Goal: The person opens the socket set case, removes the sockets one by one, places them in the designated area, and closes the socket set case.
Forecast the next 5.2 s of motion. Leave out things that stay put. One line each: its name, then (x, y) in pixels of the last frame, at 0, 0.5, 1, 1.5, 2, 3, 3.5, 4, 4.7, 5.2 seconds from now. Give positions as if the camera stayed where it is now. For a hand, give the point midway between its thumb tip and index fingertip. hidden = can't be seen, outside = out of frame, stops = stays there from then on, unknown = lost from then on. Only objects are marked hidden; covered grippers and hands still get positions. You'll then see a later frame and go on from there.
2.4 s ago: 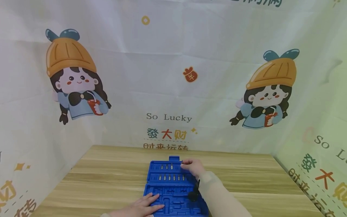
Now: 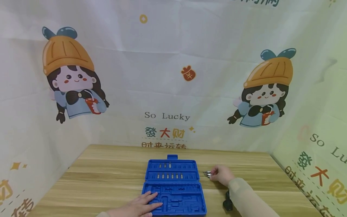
silver bit socket: (170, 165) (170, 165) (170, 165) (170, 165) (170, 167) (170, 166) (171, 163) (183, 160) (199, 166) (209, 175)
right hand: (204, 172) (190, 159) (172, 159) (167, 161) (166, 162) (166, 161) (167, 158) (177, 158) (195, 162) (204, 170)

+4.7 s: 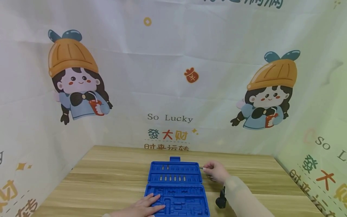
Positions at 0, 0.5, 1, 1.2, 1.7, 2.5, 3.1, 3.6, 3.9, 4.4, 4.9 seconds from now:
silver bit socket: (202, 168) (212, 178) (214, 182) stops
right hand: (197, 165) (207, 173) (209, 177) (209, 177) (208, 177) (179, 161) (166, 161) stops

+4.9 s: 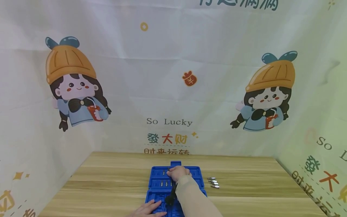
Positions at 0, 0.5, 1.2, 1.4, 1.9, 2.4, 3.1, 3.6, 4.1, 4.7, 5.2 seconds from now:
silver bit socket: (169, 173) (168, 170) (176, 165) (182, 166) (199, 171) (213, 181) (216, 190) stops
right hand: (165, 167) (165, 165) (172, 162) (178, 163) (195, 168) (207, 177) (211, 184) (211, 183) (197, 169) (170, 163) (161, 167)

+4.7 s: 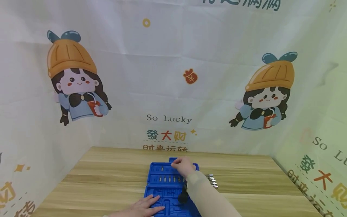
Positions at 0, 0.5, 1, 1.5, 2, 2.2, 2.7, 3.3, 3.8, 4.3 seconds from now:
silver bit socket: (163, 169) (162, 169) (162, 169) (162, 169) (162, 168) (163, 167) (165, 164) (175, 163) (187, 167) (205, 174)
right hand: (169, 160) (160, 163) (159, 165) (159, 165) (159, 164) (159, 163) (161, 162) (171, 161) (183, 164) (199, 170)

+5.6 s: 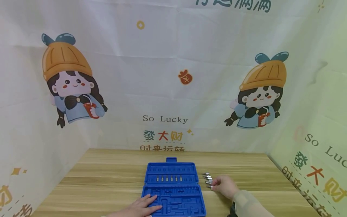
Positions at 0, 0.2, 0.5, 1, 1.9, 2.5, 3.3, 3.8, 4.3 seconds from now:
blue plastic socket case: (172, 186) (172, 186) (172, 186) (171, 181) (170, 179) stops
silver bit socket: (181, 179) (181, 179) (181, 179) (181, 179) (178, 171) (178, 171) (178, 170) (180, 166) (189, 165)
left hand: (156, 206) (156, 206) (156, 203) (155, 197) (154, 194) stops
right hand: (205, 182) (205, 182) (203, 177) (181, 165) (173, 167) (173, 167) (174, 165) (176, 163) (183, 164)

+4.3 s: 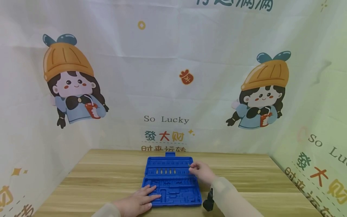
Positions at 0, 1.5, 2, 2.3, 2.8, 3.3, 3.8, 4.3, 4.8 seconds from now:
silver bit socket: (190, 166) (214, 190) stops
right hand: (184, 164) (208, 184) (209, 184) (209, 184) (203, 172) (181, 155) (171, 159) (171, 167) (170, 167)

